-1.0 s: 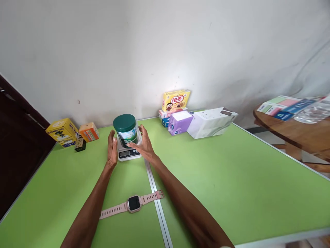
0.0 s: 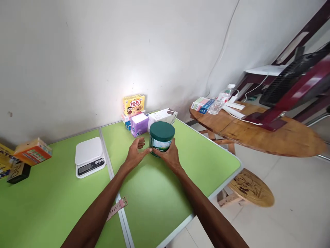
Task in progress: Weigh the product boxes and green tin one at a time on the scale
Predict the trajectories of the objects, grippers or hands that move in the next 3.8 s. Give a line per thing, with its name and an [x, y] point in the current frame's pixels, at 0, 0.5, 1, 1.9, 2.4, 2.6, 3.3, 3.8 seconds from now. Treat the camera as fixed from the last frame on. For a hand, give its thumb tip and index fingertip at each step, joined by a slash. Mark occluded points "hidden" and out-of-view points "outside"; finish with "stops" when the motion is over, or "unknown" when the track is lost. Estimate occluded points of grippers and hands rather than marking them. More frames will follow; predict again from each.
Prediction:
green round tin: [161, 138] [176, 128] hidden hidden hidden hidden [168, 132] [168, 132]
small orange box: [34, 152] [34, 152] [34, 152] [34, 152] [34, 152] [34, 153] [34, 174] [40, 193]
left hand: [153, 149]/[145, 139] [157, 146]/[154, 142] [154, 147]/[152, 145] [45, 177]/[41, 177] [31, 178]/[6, 181] [37, 174]/[6, 177] [17, 182]/outside [23, 201]/[40, 188]
right hand: [151, 147]/[163, 137] [167, 135]/[180, 130] unknown

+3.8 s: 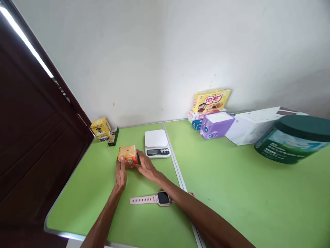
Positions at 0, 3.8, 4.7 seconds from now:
small orange box: [128, 156] [154, 133] [157, 132]
left hand: [120, 156]/[124, 153] [143, 138]/[141, 135] [159, 140]/[153, 131]
right hand: [131, 165]/[130, 154] [167, 137]/[168, 131] [158, 138]/[158, 127]

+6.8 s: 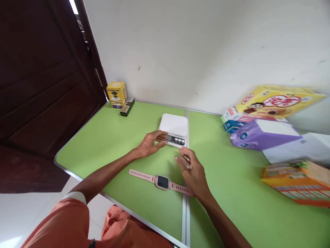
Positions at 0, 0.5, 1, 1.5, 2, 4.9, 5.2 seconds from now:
long black and white box: [127, 107] [128, 108] [130, 112] [165, 111] [178, 119] [174, 119] [179, 118]
left hand: [169, 143]/[169, 136] [131, 115]/[122, 108] [128, 117]/[125, 114] [157, 117]/[153, 110] [172, 120]/[168, 112] unknown
right hand: [177, 155]/[180, 149] [132, 133]/[130, 124] [134, 134]/[133, 126] [184, 112]/[194, 102] [195, 122]/[201, 117] [202, 124]/[192, 121] [213, 126]/[202, 122]

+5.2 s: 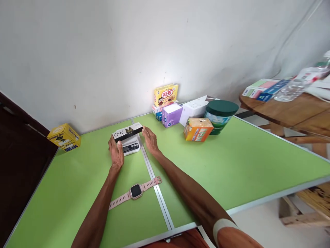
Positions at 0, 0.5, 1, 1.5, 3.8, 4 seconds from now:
long black and white box: [127, 132] [193, 118] [215, 119] [198, 122] stops
yellow COME ON box: [65, 137] [65, 137] [65, 137] [65, 137] [86, 163] [92, 164]
left hand: [119, 141]/[113, 133] [174, 129]/[167, 115] [193, 121]/[187, 113] [186, 123]/[182, 118] [97, 178]/[94, 168] [104, 180]/[100, 167]
right hand: [143, 128]/[140, 128] [214, 122]/[211, 116] [234, 127]/[232, 121] [220, 137]/[237, 130] [97, 176]/[95, 159] [101, 177]/[100, 160]

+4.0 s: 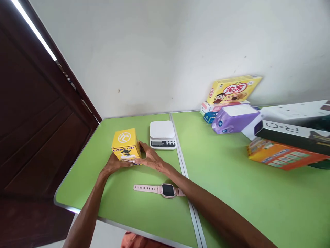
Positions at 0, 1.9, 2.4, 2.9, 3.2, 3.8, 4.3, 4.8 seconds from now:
yellow COME ON box: [126, 146] [162, 119] [162, 119] [162, 119] [162, 119] [161, 118] [163, 115] [189, 114]
left hand: [134, 164]/[131, 151] [138, 126]/[141, 124] [141, 125]/[144, 123] [142, 125]/[145, 124] [142, 125]/[144, 124] [150, 124]/[148, 118] [161, 121]/[159, 119] [189, 127]/[183, 118]

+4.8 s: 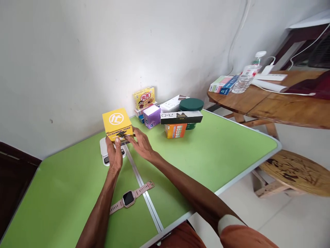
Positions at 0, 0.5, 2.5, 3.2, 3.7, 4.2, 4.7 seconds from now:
long black and white box: [181, 117] [181, 117] [154, 105] [110, 142] stops
yellow COME ON box: [118, 127] [189, 137] stops
left hand: [118, 138]/[117, 131] [184, 151]/[173, 135] [131, 106]/[130, 104] [98, 143]/[98, 143] [92, 144]/[100, 146] [90, 148]/[99, 146] [90, 149]/[99, 147]
right hand: [125, 136]/[125, 127] [189, 148]/[188, 144] unknown

